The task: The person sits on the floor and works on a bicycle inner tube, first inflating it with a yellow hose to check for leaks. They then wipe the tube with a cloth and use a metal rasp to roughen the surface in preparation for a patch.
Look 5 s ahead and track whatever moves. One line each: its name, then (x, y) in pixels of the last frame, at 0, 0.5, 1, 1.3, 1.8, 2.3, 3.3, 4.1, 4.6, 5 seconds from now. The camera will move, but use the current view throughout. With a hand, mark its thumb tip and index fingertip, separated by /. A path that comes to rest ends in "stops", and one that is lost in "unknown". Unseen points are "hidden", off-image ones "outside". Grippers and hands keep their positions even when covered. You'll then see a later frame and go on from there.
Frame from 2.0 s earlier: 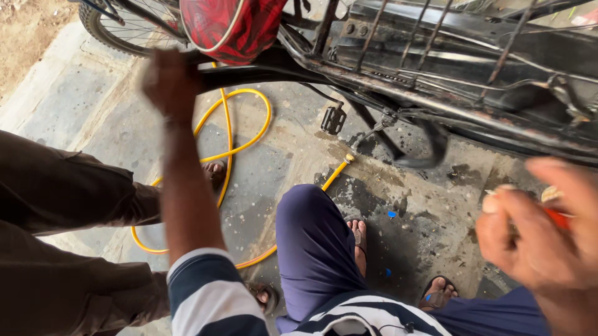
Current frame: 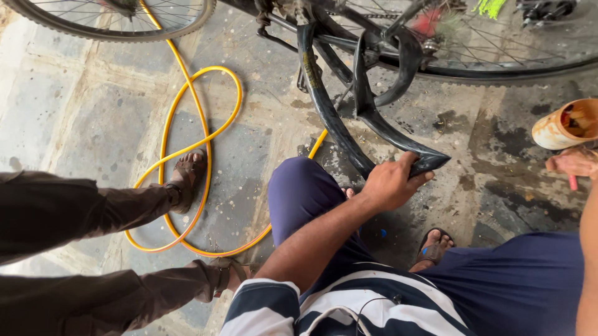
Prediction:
black bicycle inner tube: (411, 161) (409, 162) (375, 169) (344, 171) (345, 176) (341, 169) (356, 132) (399, 114) (387, 99) (368, 95)
small orange screwdriver: hidden hidden outside (580, 241) (547, 204) (557, 217) stops
orange-brown cloth rag: (577, 162) (577, 162) (577, 162) (577, 162) (577, 162) outside outside (396, 187) (376, 165) (369, 144)
left hand: (430, 175)/(413, 157) (425, 180)/(407, 173) (387, 181)/(370, 171) (352, 186)/(347, 187) (350, 190)/(353, 184) (344, 180)/(346, 176) (356, 119)/(360, 131) (375, 104)/(411, 98) (317, 125)/(391, 99) (320, 127)/(391, 121)

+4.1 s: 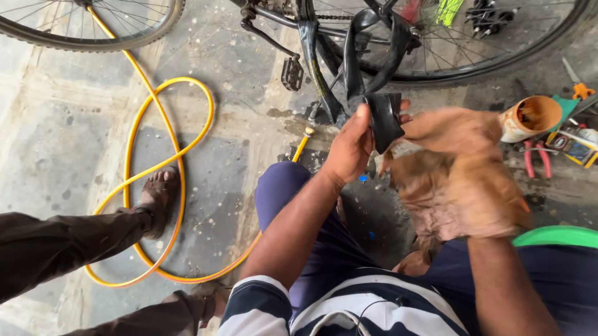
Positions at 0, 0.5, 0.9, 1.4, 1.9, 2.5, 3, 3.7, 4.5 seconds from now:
black bicycle inner tube: (383, 117) (373, 102) (353, 99) (346, 96) (354, 120) (371, 124) (371, 142) (361, 163) (384, 146)
orange-brown cloth rag: (448, 182) (401, 165) (394, 145) (384, 140) (414, 104) (427, 110) (396, 193) (433, 186) (451, 209)
left hand: (360, 108)/(392, 101) (307, 131)/(373, 103) (308, 134)/(375, 124) (315, 136)/(378, 127) (352, 150)/(395, 149) (356, 160)/(391, 139) (376, 129)/(373, 119) (362, 142)/(346, 149) (375, 101)/(381, 101)
right hand: (436, 150)/(428, 148) (384, 158)/(387, 152) (382, 153)/(384, 146) (352, 176)/(355, 167) (394, 116)/(398, 110) (396, 116)/(399, 109) (374, 175)/(366, 173) (380, 194)/(384, 178) (390, 203)/(399, 186)

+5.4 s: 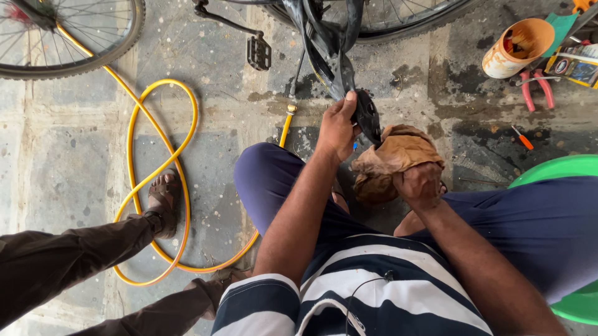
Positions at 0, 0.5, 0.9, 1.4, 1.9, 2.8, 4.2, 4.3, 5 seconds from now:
black bicycle inner tube: (366, 114) (370, 112) (377, 116) (374, 119) (375, 115) (366, 102) (349, 133) (327, 108) (349, 118)
orange-brown cloth rag: (394, 159) (442, 150) (403, 142) (393, 140) (395, 136) (398, 114) (358, 88) (345, 97) (366, 77)
left hand: (352, 95)/(364, 101) (376, 108)/(363, 122) (381, 113)/(365, 126) (374, 111)/(359, 126) (368, 107)/(369, 118) (358, 103)/(361, 98) (363, 152)/(358, 136) (365, 155)/(360, 133) (367, 154)/(367, 128)
right hand: (395, 165)/(395, 153) (449, 136)/(452, 129) (415, 127)/(403, 120) (401, 122)/(391, 113) (405, 113)/(398, 111) (383, 140)/(383, 129) (366, 123)/(365, 116) (351, 138)/(346, 138) (364, 117)/(360, 122)

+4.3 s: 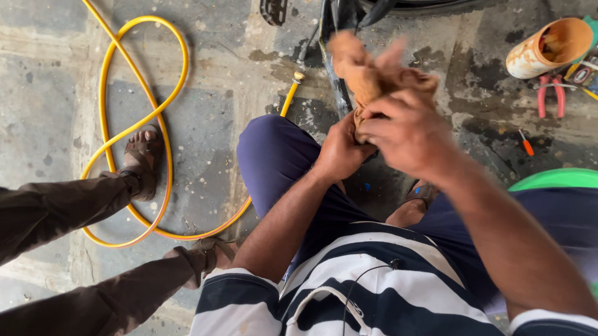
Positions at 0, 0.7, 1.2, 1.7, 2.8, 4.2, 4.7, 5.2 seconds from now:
black bicycle inner tube: (344, 84) (367, 99) (373, 108) (385, 82) (382, 95) (380, 141) (402, 101) (385, 105)
orange-brown cloth rag: (376, 77) (399, 57) (415, 104) hidden (395, 174) (421, 135) (444, 111) (429, 136)
left hand: (377, 142)/(375, 118) (379, 141)/(385, 113) (375, 132)/(358, 91) (353, 101)/(392, 79) (332, 126)/(365, 75) (358, 154)/(375, 138) (374, 130)/(382, 112) (390, 128)/(406, 97)
right hand: (373, 124)/(368, 124) (388, 102)/(382, 107) (420, 83)/(417, 79) (392, 125)/(400, 115) (399, 142)/(393, 139) (377, 117)/(405, 121) (449, 46)/(446, 52) (408, 83)/(414, 83)

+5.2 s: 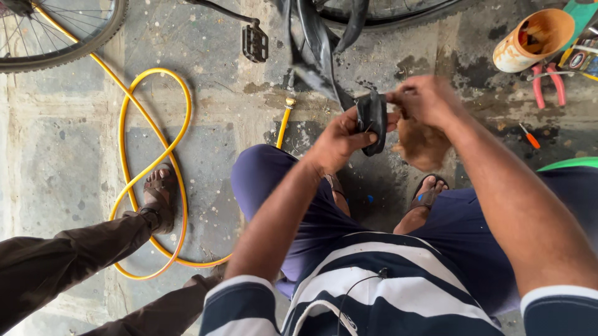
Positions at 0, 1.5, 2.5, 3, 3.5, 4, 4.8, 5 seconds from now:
black bicycle inner tube: (372, 119) (370, 96) (374, 97) (372, 100) (350, 80) (341, 83) (352, 78) (355, 86)
orange-brown cloth rag: (422, 143) (411, 157) (412, 166) (476, 167) (400, 87) (391, 127) (426, 87) (379, 96)
left hand: (376, 142)/(388, 111) (341, 109)/(374, 79) (334, 101)/(385, 83) (361, 116)/(376, 77) (383, 134)/(376, 85) (329, 106)/(387, 91) (316, 104)/(383, 81) (331, 111)/(387, 91)
right hand: (392, 94)/(400, 93) (393, 122)/(386, 114) (392, 121)/(396, 109) (462, 102)/(486, 102) (367, 118)/(356, 100) (364, 99)/(362, 89) (383, 132)/(384, 119) (377, 102)/(375, 85)

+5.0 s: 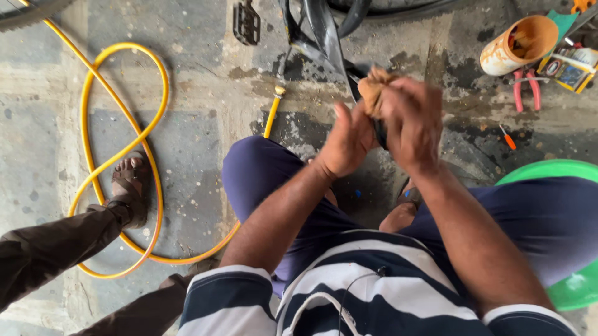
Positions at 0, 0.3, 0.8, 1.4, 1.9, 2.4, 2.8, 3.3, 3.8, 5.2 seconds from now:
black bicycle inner tube: (355, 79) (342, 74) (369, 89) (331, 54) (322, 60) (348, 76) (364, 91) (349, 114) (294, 143) (371, 84)
orange-brown cloth rag: (376, 91) (366, 91) (413, 138) (379, 73) (380, 70) (383, 80) (428, 123) (463, 145) (471, 141) (471, 141)
green sandpaper sheet: (562, 22) (562, 22) (562, 22) (562, 22) (562, 22) (562, 22) (562, 22) (562, 22) (562, 22) (412, 121)
grey metal pipe: (583, 21) (583, 21) (583, 21) (583, 21) (583, 21) (583, 21) (583, 21) (583, 21) (583, 21) (438, 51)
left hand: (332, 104)/(385, 86) (311, 104)/(375, 83) (299, 96)/(367, 62) (320, 109)/(380, 87) (297, 111)/(359, 98) (321, 104)/(378, 89) (295, 99)/(364, 68) (312, 110)/(341, 97) (269, 143)/(290, 135) (401, 123)/(405, 117)
right hand: (380, 98)/(378, 80) (367, 96)/(369, 85) (411, 131)/(412, 122) (366, 105)/(370, 93) (345, 86)/(348, 70) (365, 73)/(363, 66) (418, 135)/(415, 127) (452, 125)/(455, 107) (527, 70)/(537, 70) (436, 144)/(426, 128)

